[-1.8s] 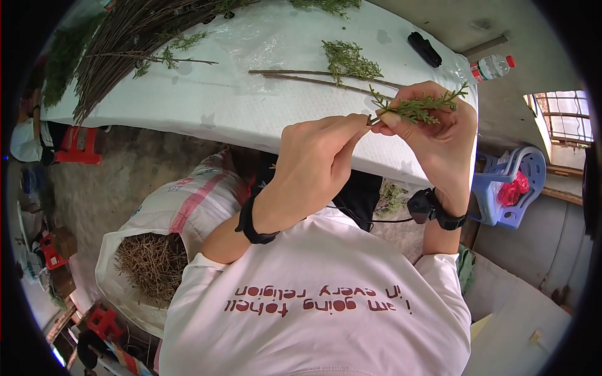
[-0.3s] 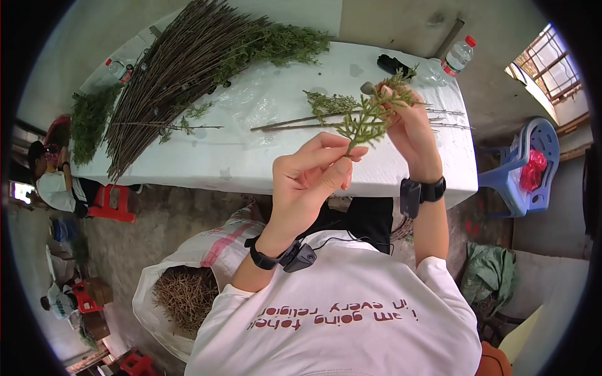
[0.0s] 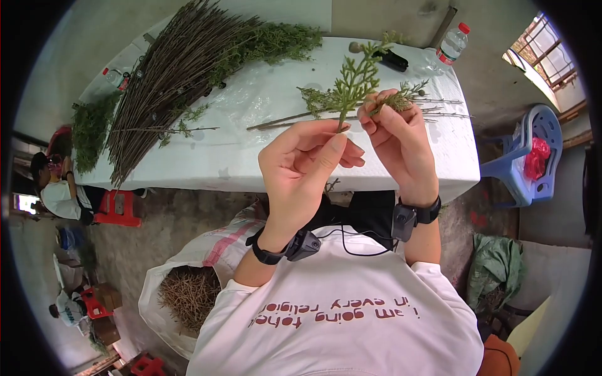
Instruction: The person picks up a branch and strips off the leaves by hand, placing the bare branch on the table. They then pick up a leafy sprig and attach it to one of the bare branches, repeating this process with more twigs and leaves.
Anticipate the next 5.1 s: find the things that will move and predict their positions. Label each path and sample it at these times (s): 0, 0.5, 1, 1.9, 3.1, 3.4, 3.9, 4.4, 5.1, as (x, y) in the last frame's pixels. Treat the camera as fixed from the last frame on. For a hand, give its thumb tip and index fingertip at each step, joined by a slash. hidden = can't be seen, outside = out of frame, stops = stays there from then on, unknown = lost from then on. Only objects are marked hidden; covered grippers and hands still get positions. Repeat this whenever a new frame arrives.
forked brown branch: (339, 134) (343, 129) (337, 128) (330, 128) (320, 129) (314, 128) (307, 175) (295, 114) (239, 112)
green cypress sprig: (356, 83) (368, 80) (358, 78) (354, 80) (344, 84) (327, 82) (288, 71) hidden hidden
green cypress sprig: (397, 99) (386, 101) (379, 100) (378, 105) (366, 117) (357, 113) (336, 95) hidden hidden
left hand: (343, 142)/(348, 126) (343, 137)/(345, 125) (337, 137)/(339, 125) (330, 136)/(331, 126) (318, 133)/(319, 128) (315, 133)/(317, 128) (303, 132)/(294, 111) (306, 144)/(306, 133) (254, 127)/(256, 120)
right hand: (384, 108)/(375, 96) (367, 115)/(359, 105) (356, 115)/(354, 104) (345, 115)/(349, 107) (330, 121)/(336, 108) (326, 120)/(329, 100) (314, 171)/(312, 159) (337, 101)/(334, 96) (359, 100)/(357, 91)

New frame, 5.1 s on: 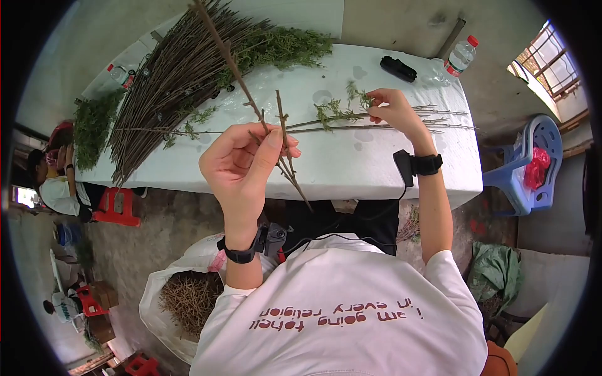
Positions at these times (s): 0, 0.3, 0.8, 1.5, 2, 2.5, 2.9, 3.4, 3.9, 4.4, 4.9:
forked brown branch: (262, 120) (288, 116) (293, 110) (318, 108) (326, 95) (331, 97) (319, 97) (321, 106) (310, 106) (306, 108) (275, 109)
green cypress sprig: (357, 95) (370, 105) (380, 81) (398, 90) (398, 80) (391, 80) (392, 74) (392, 74) (377, 74) (362, 76) (298, 56)
left hand: (277, 136)/(278, 129) (298, 137)/(299, 131) (303, 129)/(305, 124) (327, 141)/(322, 137) (331, 139)/(332, 129) (333, 139)/(337, 135) (332, 140)/(336, 137) (331, 136)/(334, 135) (327, 135)/(330, 133) (323, 132)/(325, 128) (294, 120)/(295, 112)
right hand: (370, 110)/(368, 101) (371, 113)/(368, 111) (371, 90)/(364, 92) (371, 100)/(370, 87) (354, 93)/(365, 75) (352, 91)/(363, 72) (355, 88)/(364, 71) (352, 89)/(363, 72) (344, 89)/(346, 70) (333, 91)/(335, 73) (373, 100)/(363, 90)

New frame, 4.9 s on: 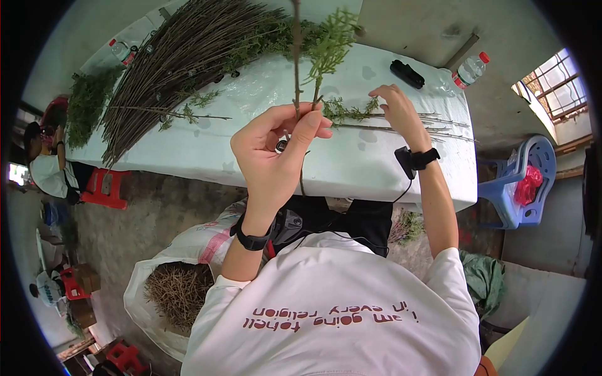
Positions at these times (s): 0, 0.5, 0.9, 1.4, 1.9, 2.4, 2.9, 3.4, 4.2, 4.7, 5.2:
forked brown branch: (297, 99) (298, 96) (330, 96) (325, 99) (326, 98) (324, 96) (321, 98) (309, 97) (316, 98) (317, 98) (287, 98)
green cypress sprig: (329, 47) (333, 42) (376, 57) (383, 57) (389, 56) (387, 58) (385, 57) (383, 59) (377, 58) (371, 56) (315, 38)
green cypress sprig: (371, 105) (402, 71) (409, 92) (410, 93) (411, 95) (408, 100) (405, 100) (394, 105) (393, 105) (385, 106) (331, 56)
left hand: (317, 113)/(317, 105) (322, 113)/(323, 105) (348, 118)/(351, 112) (347, 120)/(352, 116) (345, 122)/(349, 116) (343, 122)/(348, 121) (339, 123)/(345, 121) (335, 123)/(340, 114) (332, 120)/(339, 103) (332, 120)/(336, 107) (312, 114)/(320, 102)
right hand: (383, 102)/(374, 91) (392, 84)/(394, 76) (397, 93)/(388, 81) (382, 98)/(382, 80) (375, 96)/(381, 79) (374, 97)/(381, 81) (371, 97)/(379, 80) (366, 100)/(374, 85) (360, 98)/(370, 86) (353, 102)/(360, 89) (374, 86)/(374, 78)

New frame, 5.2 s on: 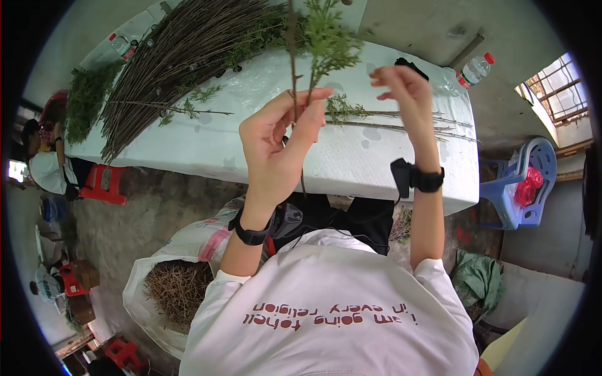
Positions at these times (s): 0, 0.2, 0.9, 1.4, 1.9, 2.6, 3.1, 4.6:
forked brown branch: (294, 94) (295, 89) (330, 89) (344, 90) (359, 93) (350, 105) (349, 104) (354, 108)
green cypress sprig: (325, 33) (310, 27) (307, 21) (311, 22) (357, 34) (369, 34) (368, 33) (386, 48)
green cypress sprig: (340, 52) (330, 38) (279, 35) (275, 46) (318, 55) (320, 55) (322, 50) (344, 52)
green cypress sprig: hidden hidden (392, 92) (431, 92) (400, 101) (395, 92) (388, 104) (392, 116)
left hand: (319, 111)/(328, 98) (295, 110)/(314, 86) (331, 115)/(324, 100) (342, 111)/(333, 99) (348, 117)/(347, 109) stops
right hand: (381, 84)/(380, 75) (370, 109)/(371, 101) (390, 104)/(391, 101) (408, 104)/(407, 95) (372, 106)/(380, 100) (365, 105)/(373, 93) (362, 104)/(374, 93) (368, 115)/(380, 99)

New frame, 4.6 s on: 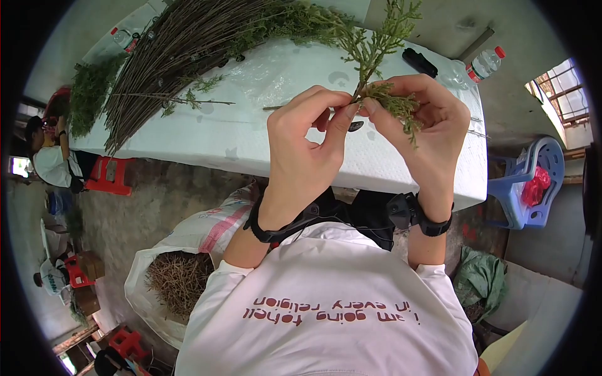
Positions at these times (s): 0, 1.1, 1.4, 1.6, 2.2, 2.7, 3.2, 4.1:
forked brown branch: (357, 96) (357, 98) (358, 98) (358, 98) (358, 97) (351, 90) (316, 113) (373, 127)
green cypress sprig: (391, 33) (402, 40) (404, 42) (406, 42) (406, 43) (369, 29) (253, 15) (354, 2)
green cypress sprig: (346, 38) (362, 49) (365, 51) (365, 51) (366, 50) (330, 36) (216, 50) (305, 22)
green cypress sprig: (397, 105) (405, 95) (403, 94) (404, 95) (400, 96) (390, 87) (305, 75) (373, 98)
green cypress sprig: hidden hidden hidden hidden hidden hidden (347, 104) (432, 178)
left hand: (347, 108)/(347, 101) (349, 111)/(349, 107) (349, 112)/(349, 108) (350, 110)/(349, 108) (349, 109)/(349, 106) (343, 106)/(343, 102) (323, 114)/(306, 104) (387, 145)/(370, 130)
right hand: (372, 104)/(385, 87) (374, 106)/(380, 82) (377, 102)/(382, 86) (375, 106)/(383, 84) (371, 107)/(385, 86) (366, 99)/(372, 80) (350, 102)/(351, 92) (437, 151)/(429, 123)

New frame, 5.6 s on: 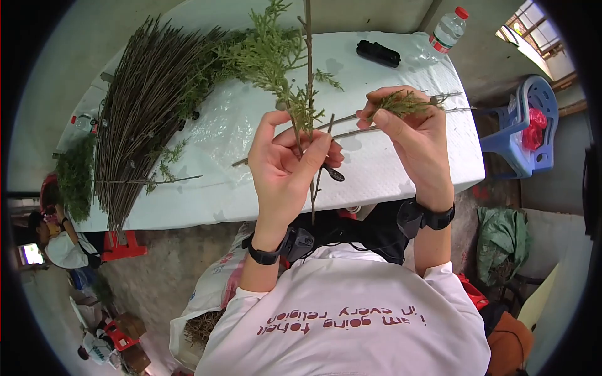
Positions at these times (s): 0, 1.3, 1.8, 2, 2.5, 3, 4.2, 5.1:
forked brown branch: (310, 122) (358, 132) (337, 127) (350, 123) (332, 114) (332, 105) (272, 138) (309, 154)
green cypress sprig: (270, 38) (296, 53) (281, 63) (310, 60) (292, 62) (297, 59) (197, 69) (246, 56)
green cypress sprig: (246, 58) (257, 93) (249, 91) (264, 88) (255, 93) (259, 88) (180, 107) (210, 93)
green cypress sprig: (301, 107) (345, 161) (318, 162) (335, 163) (326, 150) (326, 139) (255, 105) (298, 116)
green cypress sprig: (403, 103) (457, 143) (442, 136) (434, 130) (405, 116) (390, 113) (285, 67) (351, 89)
small green cypress sprig: (328, 79) hidden hidden hidden hidden hidden (339, 96) (372, 129)
left hand: (324, 137)/(309, 122) (381, 194)/(383, 165) (367, 188)/(372, 174) (368, 180)/(374, 175) (353, 165)/(361, 166) (346, 157)/(351, 158) (293, 154)/(299, 144) (328, 171)/(331, 163)
right hand: (375, 116)/(368, 98) (412, 156)/(403, 130) (397, 152)/(390, 127) (394, 152)/(389, 129) (371, 143)/(366, 127) (359, 139)/(356, 124) (355, 109)/(331, 93) (358, 143)/(357, 125)

